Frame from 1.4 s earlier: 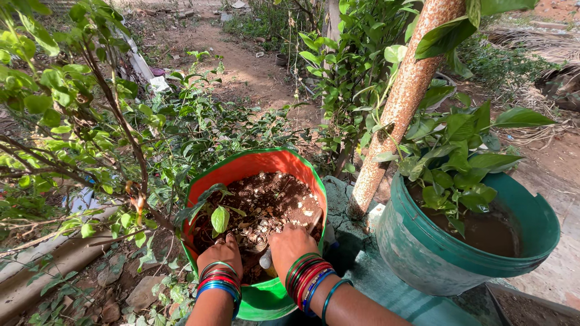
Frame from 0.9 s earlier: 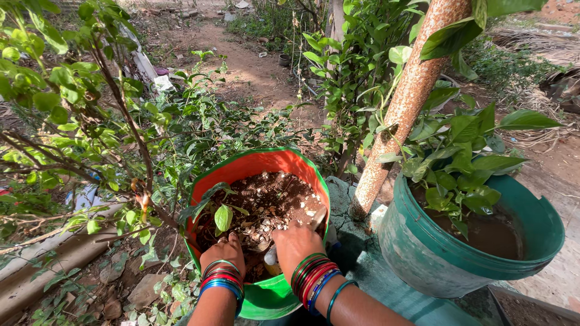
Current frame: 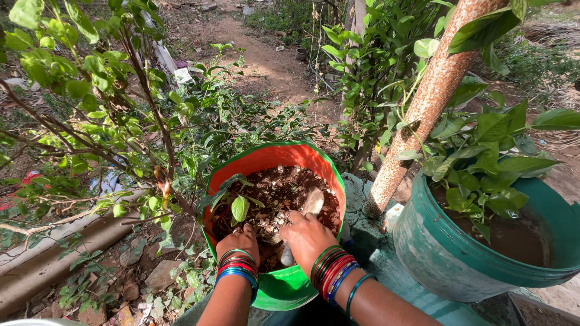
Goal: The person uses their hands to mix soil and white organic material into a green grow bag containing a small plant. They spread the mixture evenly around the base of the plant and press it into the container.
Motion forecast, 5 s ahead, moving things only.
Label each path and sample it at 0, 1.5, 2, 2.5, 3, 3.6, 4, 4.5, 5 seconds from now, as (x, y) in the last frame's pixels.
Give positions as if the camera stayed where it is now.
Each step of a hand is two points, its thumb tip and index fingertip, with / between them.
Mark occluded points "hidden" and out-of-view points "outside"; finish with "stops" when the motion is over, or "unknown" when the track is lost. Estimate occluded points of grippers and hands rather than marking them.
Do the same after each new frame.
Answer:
metal hand trowel with gray handle: (302, 225) (313, 222) (315, 215) (306, 222) (293, 241) (302, 245) (304, 230) (312, 223) (305, 222)
right hand: (295, 241)/(289, 239) (307, 235)/(303, 236) (309, 232)/(307, 235) (298, 237)/(296, 241) (289, 257)/(283, 256) (302, 246)/(305, 245) (298, 246)/(296, 244) (305, 237)/(306, 234) (299, 241)/(293, 241)

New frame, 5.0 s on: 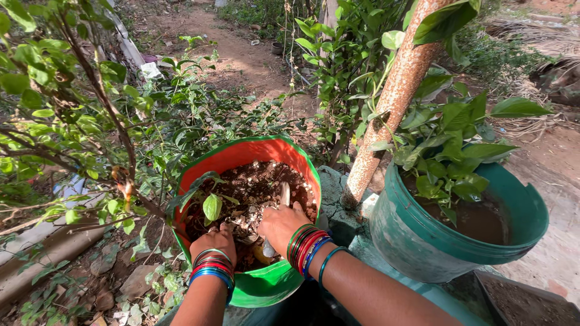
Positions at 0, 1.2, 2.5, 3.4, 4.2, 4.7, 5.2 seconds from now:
metal hand trowel with gray handle: (279, 217) (270, 214) (275, 211) (255, 213) (267, 201) (258, 193) (264, 198)
left hand: (224, 235)/(221, 229) (223, 242)/(221, 230) (220, 249)/(217, 225) (222, 242)/(220, 223) (213, 228)/(212, 232) (257, 238)/(224, 212) (234, 230)/(226, 221)
right hand: (273, 237)/(267, 237) (267, 232)/(263, 236) (283, 212)/(274, 213) (252, 214)/(247, 216) (269, 196)/(273, 189) (261, 185)/(258, 182) (281, 173)/(275, 171)

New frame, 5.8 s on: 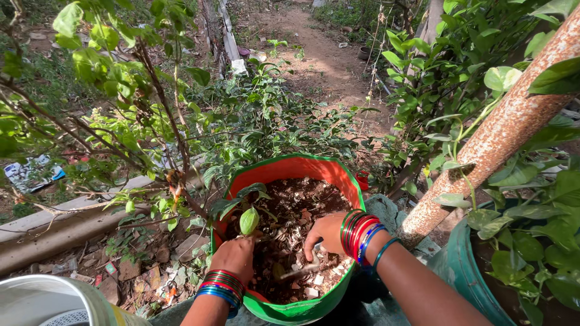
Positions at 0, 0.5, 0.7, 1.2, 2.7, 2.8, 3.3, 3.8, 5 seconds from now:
metal hand trowel with gray handle: (313, 257) (304, 231) (301, 246) (302, 223) (280, 233) (275, 238) (282, 227) (291, 233) (335, 263)
left hand: (244, 252)/(248, 247) (246, 257)/(247, 250) (245, 255)/(248, 247) (242, 252)/(248, 242) (237, 247)/(245, 221) (236, 247)/(244, 215) (238, 248)/(245, 223) (238, 246)/(247, 227) (260, 255)/(263, 236)
right hand: (323, 249)/(311, 259) (315, 222)/(303, 226) (316, 235)/(300, 244) (311, 217)/(299, 218) (293, 230)/(282, 230) (286, 235)/(274, 234) (297, 223)/(284, 217) (308, 230)/(293, 230) (348, 252)/(332, 260)

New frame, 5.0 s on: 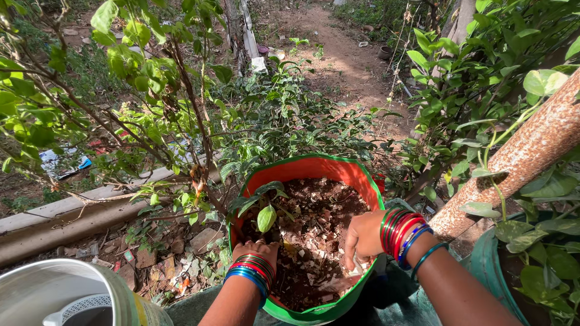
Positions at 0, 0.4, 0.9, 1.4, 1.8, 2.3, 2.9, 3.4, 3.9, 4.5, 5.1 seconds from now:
metal hand trowel with gray handle: (352, 270) (341, 242) (332, 265) (321, 284) (319, 274) (323, 270) (327, 256) (328, 241) (327, 238) (324, 236) (324, 226)
left hand: (274, 255)/(277, 236) (266, 259)/(268, 236) (261, 262)/(267, 239) (265, 286)/(269, 242) (267, 285)/(274, 234) (264, 277)/(270, 242) (262, 277)/(269, 236) (264, 279)/(265, 248) (262, 269)/(266, 247) (260, 265)/(264, 241) (260, 264)/(254, 255)
right hand: (365, 259)/(348, 266) (356, 230)/(340, 237) (346, 252)/(332, 261) (335, 284)/(332, 277) (325, 286)/(327, 275) (324, 281)/(334, 272) (323, 277)/(333, 268) (322, 262)/(332, 254) (317, 254)/(325, 243) (312, 254)/(317, 241) (307, 246)/(315, 236)

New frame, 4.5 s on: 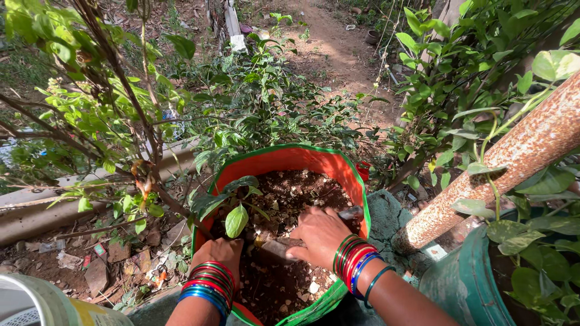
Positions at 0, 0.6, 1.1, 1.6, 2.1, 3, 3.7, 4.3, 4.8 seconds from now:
metal hand trowel with gray handle: (304, 236) (299, 226) (300, 208) (316, 190) (319, 195) (331, 204) stops
left hand: (231, 269)/(236, 241) (232, 267)/(226, 257) (232, 266)/(229, 237) (233, 272)/(237, 236) (231, 273)/(229, 252) (271, 249)/(246, 196) (275, 246)/(258, 207) (269, 263)/(247, 203) (265, 260)/(258, 211)
right hand: (289, 259)/(295, 242) (282, 251)/(292, 238) (279, 219)/(288, 208) (310, 198)/(300, 170) (305, 210)/(300, 197) (299, 243)/(291, 218) (291, 242)/(276, 208) (291, 242)/(276, 212) (296, 244)/(284, 227)

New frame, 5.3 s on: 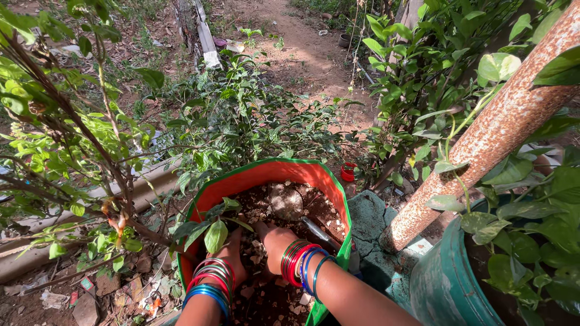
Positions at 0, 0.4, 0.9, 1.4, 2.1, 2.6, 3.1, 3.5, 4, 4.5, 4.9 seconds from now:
handful of soil with white flakes: hidden hidden hidden hidden (265, 222) (276, 212) (283, 202) (293, 207) (302, 197) (349, 172) (358, 166)
left hand: (237, 270)/(238, 228) (237, 259)/(235, 229) (238, 260)/(220, 233) (239, 250)/(234, 242) (258, 235)/(262, 230) (255, 211)/(263, 222) (257, 196)/(271, 197) (266, 200)/(278, 201) (273, 196)/(282, 193) (329, 183)/(322, 175) (338, 187)/(328, 167)
right hand: (279, 261)/(278, 256) (274, 258)/(268, 255) (269, 250)/(254, 230) (272, 244)/(250, 221) (281, 237)/(275, 212) (268, 228)/(280, 203) (284, 218)/(287, 200) (288, 220)/(298, 195) (292, 207)/(291, 185) (332, 175)/(332, 166) (343, 167)/(344, 156)

